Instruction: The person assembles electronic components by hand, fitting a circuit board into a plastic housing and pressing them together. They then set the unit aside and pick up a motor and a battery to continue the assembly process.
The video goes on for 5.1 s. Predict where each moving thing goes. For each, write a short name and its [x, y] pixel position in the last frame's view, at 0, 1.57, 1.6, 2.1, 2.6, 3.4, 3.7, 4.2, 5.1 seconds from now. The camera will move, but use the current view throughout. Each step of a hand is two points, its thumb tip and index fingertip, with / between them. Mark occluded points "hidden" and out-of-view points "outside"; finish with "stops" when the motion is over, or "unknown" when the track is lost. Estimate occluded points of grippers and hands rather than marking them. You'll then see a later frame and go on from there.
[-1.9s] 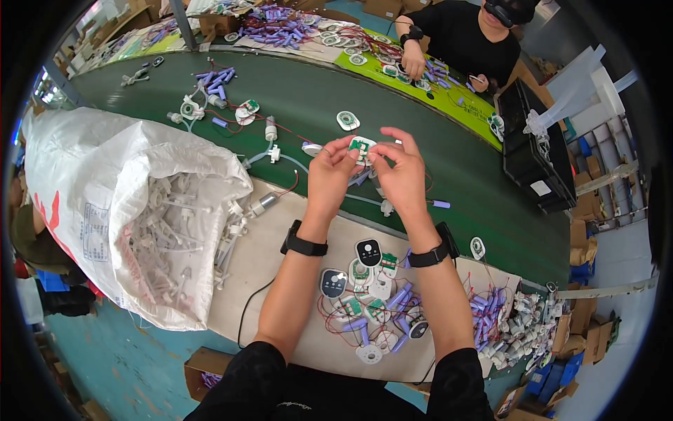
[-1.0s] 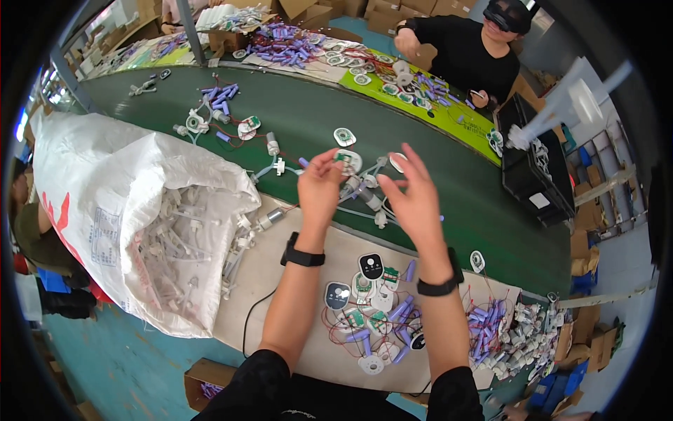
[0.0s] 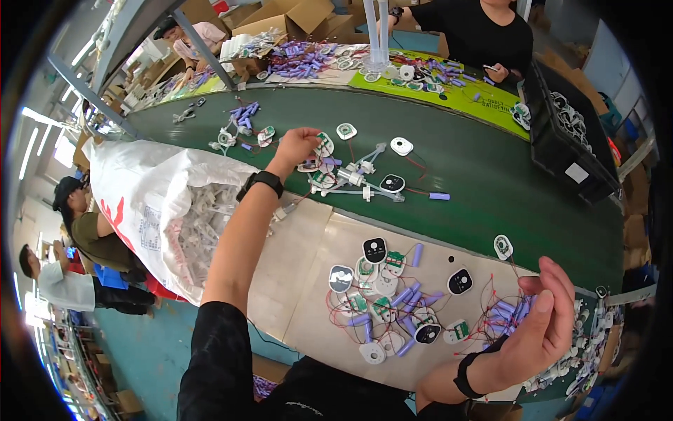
white housing with green circuit board: [346, 131] [345, 160] [348, 162] [374, 180] [365, 179] [354, 174] [347, 175] [378, 153] [365, 148]
small pump motor with tubes: [281, 215] [281, 215] [281, 215] [281, 215] [281, 212] [265, 214] [282, 135] [446, 198] [396, 188]
left hand: [320, 140]/[321, 134] [334, 162]/[341, 159] [337, 164]/[344, 161] [362, 185]/[361, 176] [376, 191]/[377, 182] [359, 187]/[359, 176] [362, 185]/[360, 179] [374, 150]/[378, 148] [369, 147]/[375, 152]
right hand: [547, 297]/[544, 271] [504, 298]/[505, 278] [502, 297]/[502, 278] [342, 263]/[337, 252] [302, 217]/[291, 207] [273, 205]/[274, 198] [310, 124]/[333, 43] [437, 146]/[451, 109] [380, 155]/[379, 152]

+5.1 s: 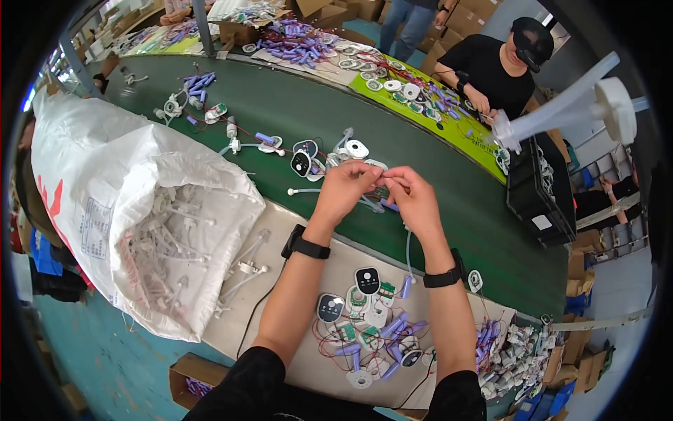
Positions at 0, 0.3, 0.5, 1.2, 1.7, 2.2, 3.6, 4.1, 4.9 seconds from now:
white housing with green circuit board: [374, 171] [374, 172] [372, 173] [367, 168] [363, 165] [354, 162] [326, 193] stops
small pump motor with tubes: [407, 224] [406, 223] [404, 223] hidden hidden hidden [347, 221] stops
small pump motor with tubes: hidden hidden hidden hidden hidden hidden hidden [224, 268] [239, 268]
left hand: [376, 169]/[378, 174] [375, 169]/[376, 173] [374, 169]/[375, 173] [361, 167]/[363, 153] [358, 164]/[360, 149] [351, 161]/[353, 148] [268, 310]/[263, 292] [234, 290]/[219, 270] [240, 289]/[228, 276]
right hand: [387, 180]/[385, 176] [386, 175]/[386, 172] [386, 173]/[385, 171] [380, 173]/[378, 168] [372, 170]/[371, 166] [364, 167]/[362, 162] [472, 395]/[482, 378] [405, 408]/[408, 397] [390, 411]/[392, 401]

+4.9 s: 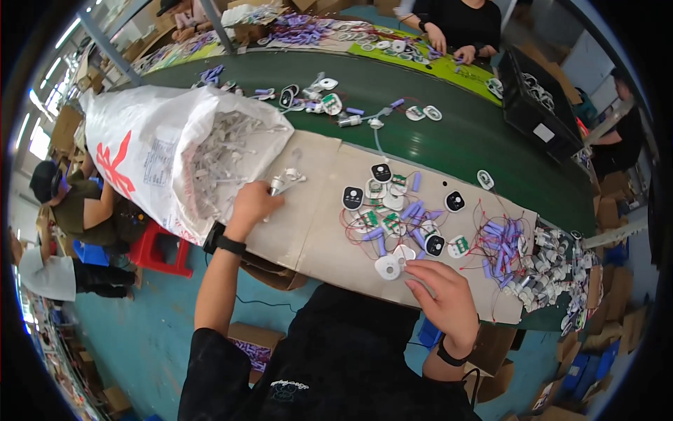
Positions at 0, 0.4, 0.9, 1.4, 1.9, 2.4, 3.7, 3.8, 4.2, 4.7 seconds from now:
small pump motor with tubes: [277, 184] [368, 138] [443, 120] [470, 124] [477, 140] [466, 131] hidden hidden hidden hidden
white housing with green circuit board: [415, 113] [415, 113] [415, 113] [415, 113] [415, 113] [415, 113] [405, 109] [403, 107] stops
left hand: [278, 202]/[268, 197] [356, 143]/[365, 153] [436, 120]/[441, 130] [446, 108]/[449, 128] [287, 193]/[273, 202] [394, 123]/[387, 114] [399, 111]/[398, 111] [398, 110]/[399, 110] [402, 110]/[404, 112] [396, 111]/[395, 101]
right hand: [414, 284]/[413, 268] [444, 207]/[437, 183] [468, 186]/[464, 150] [487, 109]/[483, 105] [473, 100]/[471, 96] [468, 108]/[467, 107] [422, 117]/[422, 116] [418, 118]/[418, 117] [412, 117]/[412, 115] [409, 113]/[410, 111]

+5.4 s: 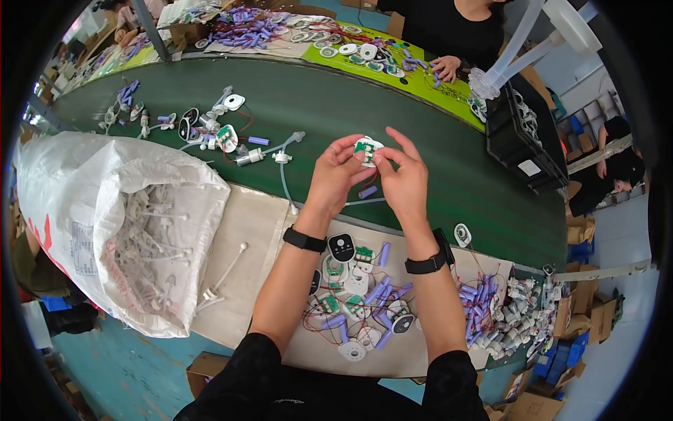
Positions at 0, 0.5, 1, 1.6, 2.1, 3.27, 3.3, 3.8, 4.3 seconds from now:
white housing with green circuit board: [367, 152] [363, 145] [349, 142] [304, 122] stops
left hand: [363, 153]/[361, 139] [360, 149]/[356, 134] [334, 137]/[332, 122] [289, 108]/[286, 102] [245, 291]/[232, 270] [302, 276]/[303, 255] [298, 276]/[297, 254] [291, 279]/[289, 257] [286, 293]/[280, 271]
right hand: [380, 158]/[378, 152] [372, 150]/[371, 144] [474, 231]/[476, 213] [562, 330]/[570, 309] [517, 388]/[526, 375] [374, 326]/[387, 303] [373, 328]/[384, 306] [511, 330]/[521, 331] [505, 332]/[517, 322]

